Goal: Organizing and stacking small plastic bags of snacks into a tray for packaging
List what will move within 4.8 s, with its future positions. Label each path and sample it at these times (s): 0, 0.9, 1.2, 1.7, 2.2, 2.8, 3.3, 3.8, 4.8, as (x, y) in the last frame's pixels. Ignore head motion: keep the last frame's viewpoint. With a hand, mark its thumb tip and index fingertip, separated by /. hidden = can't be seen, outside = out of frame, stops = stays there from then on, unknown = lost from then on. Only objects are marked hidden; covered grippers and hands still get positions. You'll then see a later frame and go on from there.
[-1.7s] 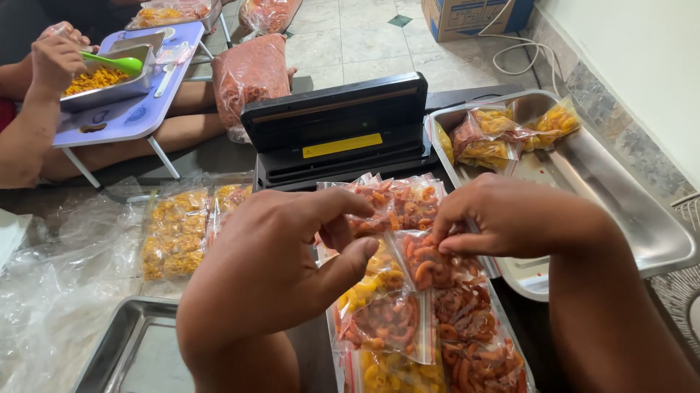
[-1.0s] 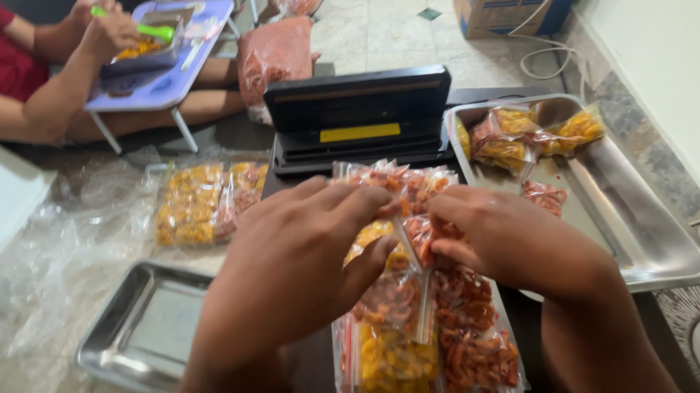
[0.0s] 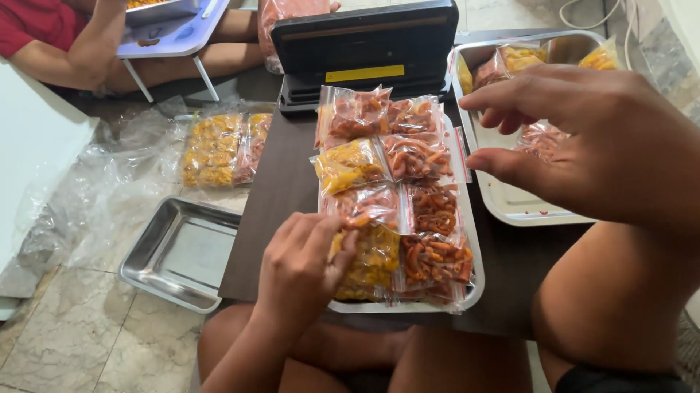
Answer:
small zip bag of red snacks: (540, 142) (540, 142) (540, 142) (532, 136) (379, 284) (265, 321) (322, 332) (331, 330) (375, 251)
left hand: (351, 232)/(344, 229) (309, 178)/(311, 125) (288, 219)/(265, 185) (269, 243)/(253, 210) (333, 346)/(336, 254) (221, 303)/(258, 310) (299, 336)/(302, 319) (319, 326)/(302, 283) (334, 289)/(350, 269)
right hand: (477, 165)/(468, 105) (606, 71)/(634, 19) (548, 90)/(563, 68) (519, 158)/(525, 126) (356, 288)/(398, 270) (277, 359)/(303, 308) (318, 316)/(322, 319) (353, 350)/(356, 349) (394, 275)/(417, 270)

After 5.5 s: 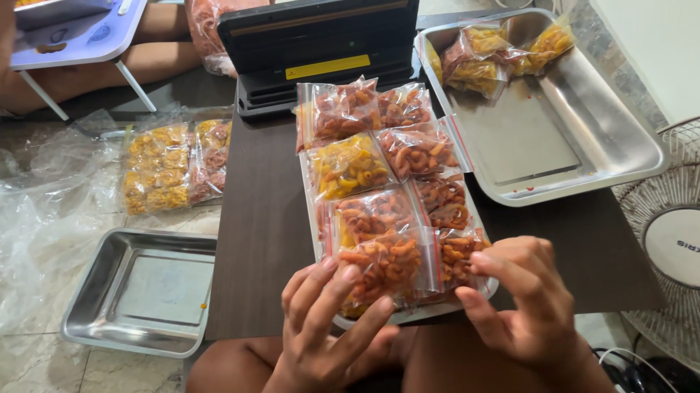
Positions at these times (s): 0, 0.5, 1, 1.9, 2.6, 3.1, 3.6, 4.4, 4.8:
steel tray stacked with snack bags: (394, 207) (394, 207) (394, 207) (334, 212) (331, 195) (316, 168) (323, 150) (328, 138) (331, 129)
small zip bag of red snacks: (385, 265) (241, 85) stops
left hand: (393, 335)/(389, 303) (314, 297)/(300, 257) (299, 292)/(308, 255) (200, 308)/(194, 271) (235, 289)/(210, 269) (184, 218)/(188, 198) (174, 140)/(211, 133) (208, 116)/(237, 133) (234, 143)/(236, 144)
right hand: (465, 290)/(480, 263) (547, 242)/(542, 227) (489, 288)/(474, 287) (402, 325)/(400, 318) (395, 308)/(397, 248) (352, 302)/(344, 234) (321, 325)/(302, 241) (428, 241)/(409, 174) (458, 82)/(474, 9)

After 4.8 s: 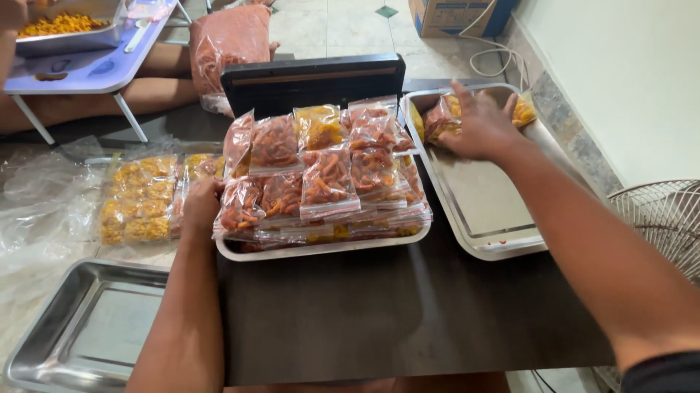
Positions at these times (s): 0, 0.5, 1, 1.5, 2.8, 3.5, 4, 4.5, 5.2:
steel tray stacked with snack bags: (322, 188) (322, 188) (322, 188) (322, 188) (322, 188) (322, 188) (322, 188) (322, 188) (324, 172)
deep steel tray with a few snack bags: (498, 169) (498, 169) (498, 169) (498, 169) (498, 169) (495, 163) (515, 223) (527, 234) (413, 323)
bunch of yellow snack bags: (451, 116) (452, 128) (487, 98) (453, 196) stops
small zip bag of yellow snacks: (523, 111) (523, 111) (523, 111) (523, 111) (468, 151) (476, 162) stops
left hand: (224, 184)/(226, 184) (223, 182)/(229, 188) (220, 180)/(229, 192) (207, 170)/(239, 176) (179, 168)/(232, 171) (181, 168)/(225, 170) (184, 167)/(231, 171) (232, 212)/(232, 218) (237, 200)/(229, 218)
right hand: (439, 143)/(452, 83) (451, 154)/(458, 114) (488, 102)/(502, 77) (492, 145)/(481, 125) (474, 161)/(463, 145) (458, 192)/(456, 176) (455, 234)/(462, 214) outside/(539, 347) outside

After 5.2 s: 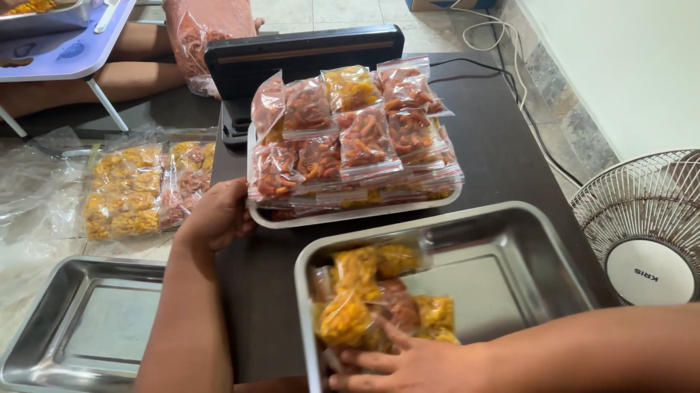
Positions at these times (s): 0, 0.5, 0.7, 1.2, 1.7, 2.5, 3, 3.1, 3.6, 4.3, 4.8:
deep steel tray with a few snack bags: (448, 306) (472, 296) (480, 293) (498, 286) (549, 269) (523, 135) (526, 124) (524, 136) stops
left hand: (254, 185)/(247, 205) (258, 190)/(254, 201) (258, 184)/(262, 197) (244, 182)/(232, 191) (249, 184)/(240, 198) (244, 187)/(234, 194) (250, 169)/(250, 178) (254, 173)/(258, 162) (242, 171)/(244, 150) (226, 165)/(233, 151) (200, 165)/(227, 159)

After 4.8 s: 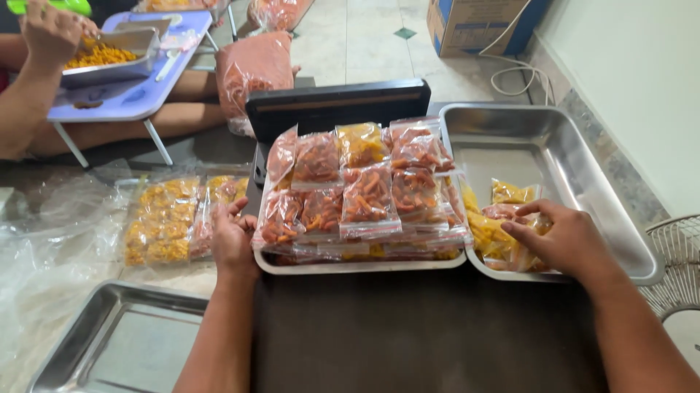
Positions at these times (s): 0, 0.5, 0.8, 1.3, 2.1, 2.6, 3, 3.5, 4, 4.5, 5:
small zip bag of yellow snacks: hidden (529, 244) (523, 252) (549, 221) (447, 333) (432, 321) (438, 326) (434, 295) (443, 300) (457, 312) (455, 306)
left hand: (221, 208)/(247, 202) (199, 210)/(212, 194) (288, 279)/(220, 255) (456, 369)/(453, 359) (446, 347)/(440, 320) (438, 320)/(413, 311) (441, 316)/(426, 317) (438, 318)/(424, 287) (430, 312)/(432, 275) (448, 324)/(444, 299) (440, 327)/(443, 296)
right hand: (506, 227)/(517, 221) (520, 218)/(517, 214) (511, 243)/(502, 224) (535, 207)/(546, 210) (459, 351)/(461, 316) (445, 343)/(450, 345) (457, 325)/(454, 315) (471, 291)/(478, 286) (462, 322)/(453, 284) (468, 335)/(472, 306) (469, 311)/(468, 287)

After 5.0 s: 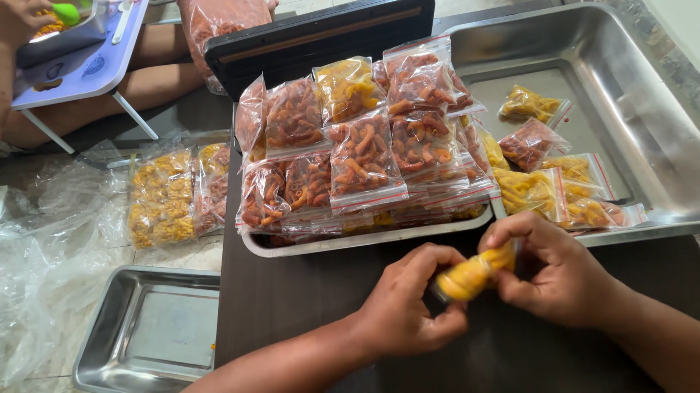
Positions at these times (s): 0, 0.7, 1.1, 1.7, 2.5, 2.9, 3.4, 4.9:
small zip bag of yellow snacks: (476, 273) (462, 299) (470, 280) (453, 272) (468, 302) (475, 292) (412, 298) (304, 172)
left hand: (459, 302)/(461, 266) (469, 329)/(442, 295) (459, 291)/(451, 269) (439, 284)/(426, 272) (446, 314)/(436, 308) (440, 298)/(440, 289) (385, 316)/(379, 307) (305, 254)/(320, 243)
right hand: (493, 275)/(491, 247) (481, 308)/(480, 284) (485, 310)/(495, 281) (504, 289)/(505, 262) (499, 277)/(504, 283) (504, 278)/(506, 284) (552, 257)/(553, 275) (529, 201)/(525, 167)

